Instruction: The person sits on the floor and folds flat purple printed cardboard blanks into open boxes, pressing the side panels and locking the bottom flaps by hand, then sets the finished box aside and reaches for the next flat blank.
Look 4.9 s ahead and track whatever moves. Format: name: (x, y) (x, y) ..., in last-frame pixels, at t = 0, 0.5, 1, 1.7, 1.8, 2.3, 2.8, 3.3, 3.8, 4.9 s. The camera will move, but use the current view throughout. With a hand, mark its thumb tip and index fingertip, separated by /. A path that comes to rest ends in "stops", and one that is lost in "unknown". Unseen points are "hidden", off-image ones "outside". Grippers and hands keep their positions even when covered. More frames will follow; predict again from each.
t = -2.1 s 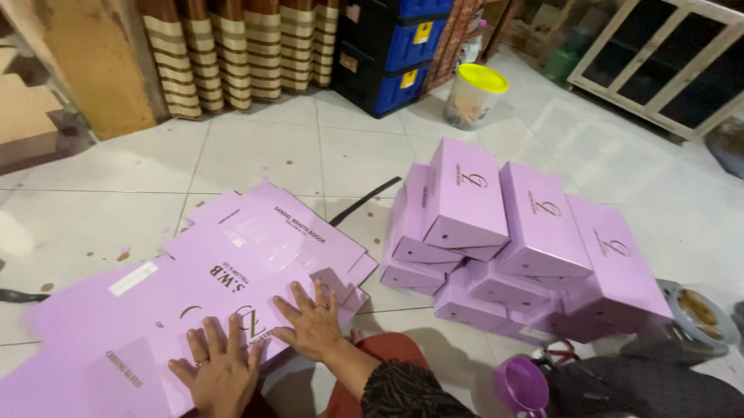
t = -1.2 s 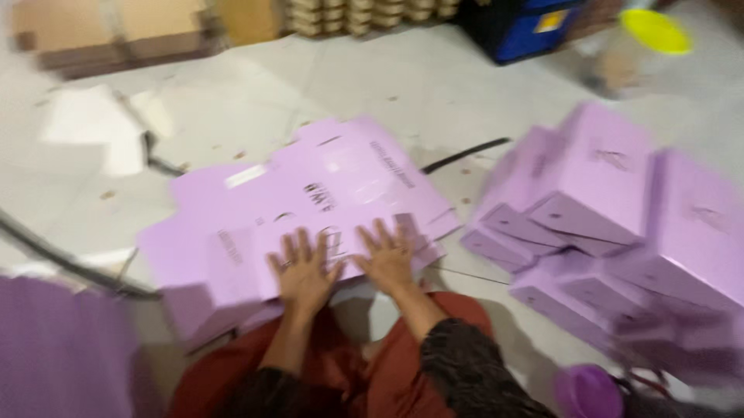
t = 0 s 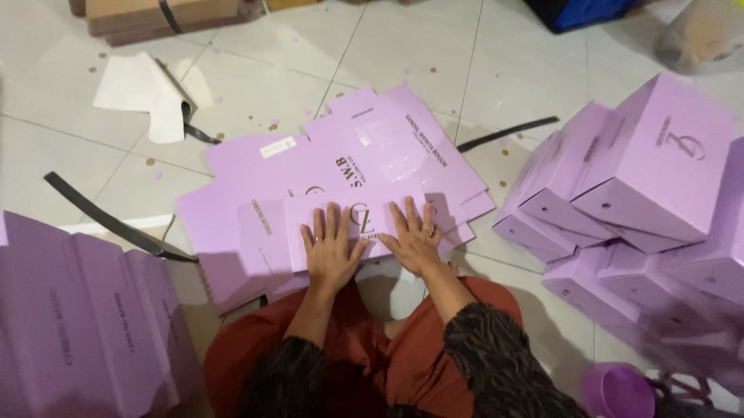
assembled purple shoe box: (358, 230) (354, 221) (350, 210) (405, 226) (514, 186) outside hidden hidden hidden hidden
purple cardboard box blank with brown inside: (331, 174) (331, 174) (331, 174) (331, 174) (331, 174) (331, 174) (331, 174) (324, 193) (327, 194) (287, 177)
left hand: (365, 236)/(344, 206) (297, 219)/(286, 233) (280, 219)/(265, 209) (310, 236)/(315, 208) (304, 228)/(297, 199) (276, 229)/(270, 209) (299, 233)/(292, 213) (357, 280)/(348, 286) (378, 325)/(366, 323) (336, 238)/(346, 228)
right hand: (378, 235)/(391, 202) (416, 195)/(422, 209) (418, 203)/(431, 183) (507, 254)/(542, 194) (628, 242)/(642, 211) outside unknown

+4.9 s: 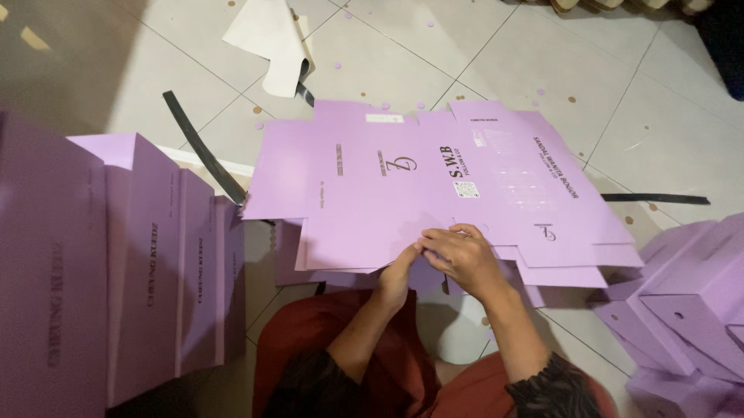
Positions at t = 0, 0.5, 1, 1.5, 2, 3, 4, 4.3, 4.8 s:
purple cardboard box blank with brown inside: (432, 186) (434, 165) (463, 156) (606, 106) (454, 194) (438, 216) (435, 212) (434, 214) (437, 189)
flat purple cardboard box blank: (407, 261) (388, 280) (364, 221) (397, 174) (353, 107) stops
left hand: (418, 245)/(431, 238) (441, 276)/(447, 274) (433, 258)/(433, 255) (380, 227)/(346, 212) (380, 224)/(357, 193) (383, 283)/(397, 269) (367, 248)/(367, 212) (375, 242)/(374, 209) (439, 264)/(432, 269)
right hand: (426, 253)/(424, 241) (448, 277)/(450, 203) (517, 222)/(483, 185) (743, 111)/outside (535, 215)/(522, 209) (463, 315)/(427, 262) (435, 261)/(446, 251) (434, 258)/(446, 251) (446, 215)/(454, 216)

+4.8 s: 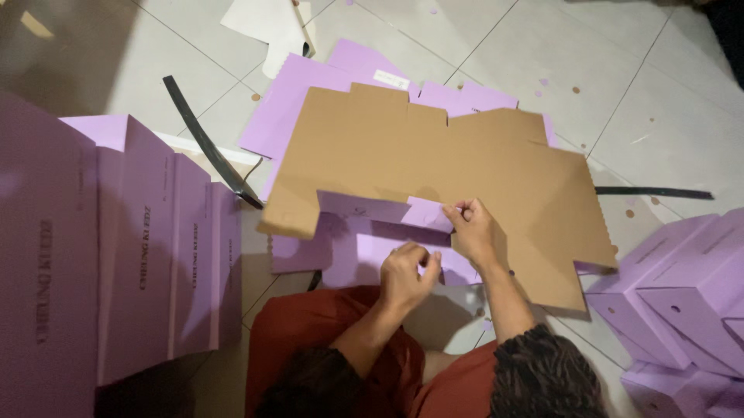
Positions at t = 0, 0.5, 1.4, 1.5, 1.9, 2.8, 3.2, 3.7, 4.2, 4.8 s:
purple cardboard box blank with brown inside: (436, 180) (406, 175) (460, 260) (457, 260) (428, 275) (469, 275) (450, 281) (443, 286) (442, 266) (442, 277)
left hand: (436, 256)/(429, 260) (381, 198)/(385, 196) (357, 193)/(366, 195) (355, 199)/(365, 196) (362, 200)/(370, 194) (382, 213)/(363, 156) (387, 215)/(388, 170) (384, 218)/(387, 181) (373, 212)/(371, 185) (388, 226)/(387, 212)
right hand: (445, 207)/(453, 208) (462, 229)/(460, 201) (622, 269)/(618, 254) (608, 270)/(607, 252) (535, 268)/(540, 235) (529, 254)/(550, 215) (529, 233)/(557, 194) (515, 239)/(526, 195) (542, 237)/(574, 200) (535, 238)/(571, 207)

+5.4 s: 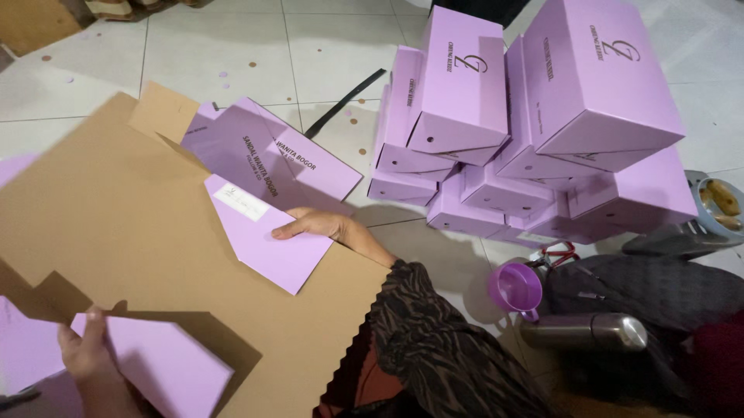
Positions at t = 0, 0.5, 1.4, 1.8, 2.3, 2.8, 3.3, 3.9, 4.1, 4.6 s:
purple cardboard box blank with brown inside: (157, 255) (176, 219) (153, 222) (146, 214) (136, 216) (144, 221) (152, 226) (138, 211) (146, 201) (149, 185)
left hand: (93, 313)/(83, 298) (151, 294)/(151, 290) (257, 306)/(244, 260) (250, 295)/(243, 269) (238, 292)/(231, 284) (236, 279)/(193, 253) (236, 274)/(198, 258) (193, 297)/(172, 270) (193, 310)/(182, 301) (209, 279)/(202, 278)
right hand: (269, 235)/(260, 232) (268, 205)/(272, 199) (296, 226)/(292, 212) (268, 281)/(252, 239) (249, 265)/(254, 260) (249, 261)/(234, 226) (252, 261)/(243, 232) (253, 249)/(249, 237) (269, 223)/(267, 217) (225, 270)/(227, 235)

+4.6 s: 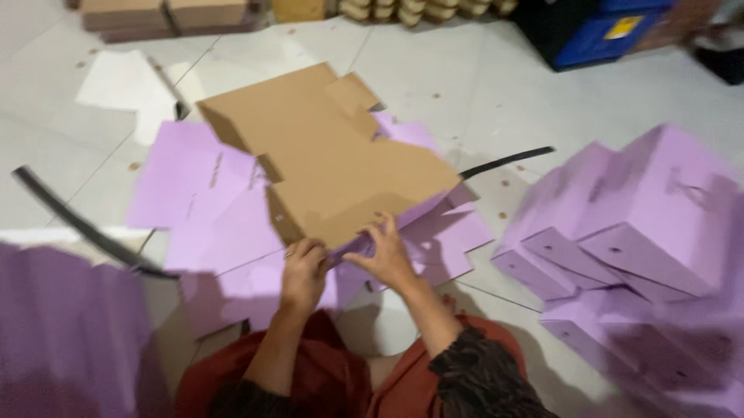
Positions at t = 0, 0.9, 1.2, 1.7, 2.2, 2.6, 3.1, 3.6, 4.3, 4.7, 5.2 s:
left hand: (330, 259)/(327, 256) (338, 242)/(285, 198) (341, 242)/(286, 199) (336, 249)/(300, 222) (343, 242)/(330, 240) (338, 236)/(331, 238) (339, 244)/(336, 242) (337, 264)/(334, 253) (335, 246)/(325, 245) (339, 245)/(331, 245) (352, 266)/(343, 253)
right hand: (347, 260)/(362, 231) (379, 252)/(403, 239) (374, 264)/(395, 250) (360, 270)/(380, 252) (351, 264)/(376, 250) (367, 255)/(391, 239) (363, 269)/(378, 243) (358, 279)/(367, 260) (375, 268)/(387, 249) (389, 240)/(399, 224) (401, 231)/(412, 218)

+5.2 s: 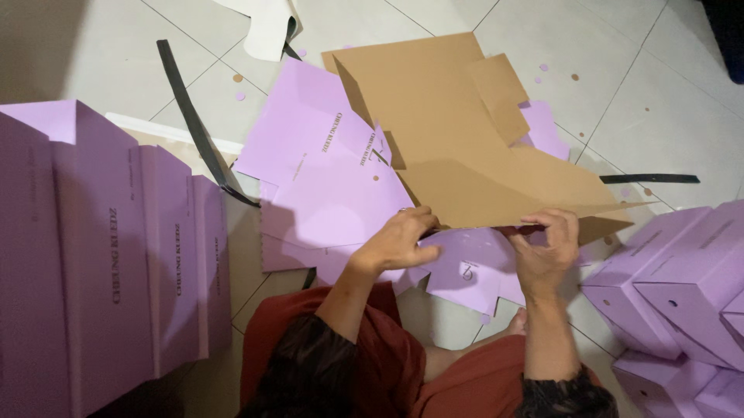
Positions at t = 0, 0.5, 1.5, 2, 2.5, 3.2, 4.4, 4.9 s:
purple cardboard box blank with brown inside: (456, 142) (456, 146) (443, 164) (443, 154) (445, 163) (448, 164) (434, 170) (434, 170)
left hand: (441, 249)/(432, 231) (436, 234)/(424, 228) (419, 264)/(435, 220) (391, 223)/(410, 214) (355, 239)/(378, 225) (373, 254)/(386, 250) (416, 274)/(427, 266) (421, 273)/(433, 263)
right hand: (504, 227)/(526, 218) (445, 240)/(471, 185) (429, 257)/(430, 245) (583, 280)/(566, 240) (588, 236)/(602, 237) (557, 217)/(563, 210) (462, 269)/(501, 223) (477, 274)/(483, 264)

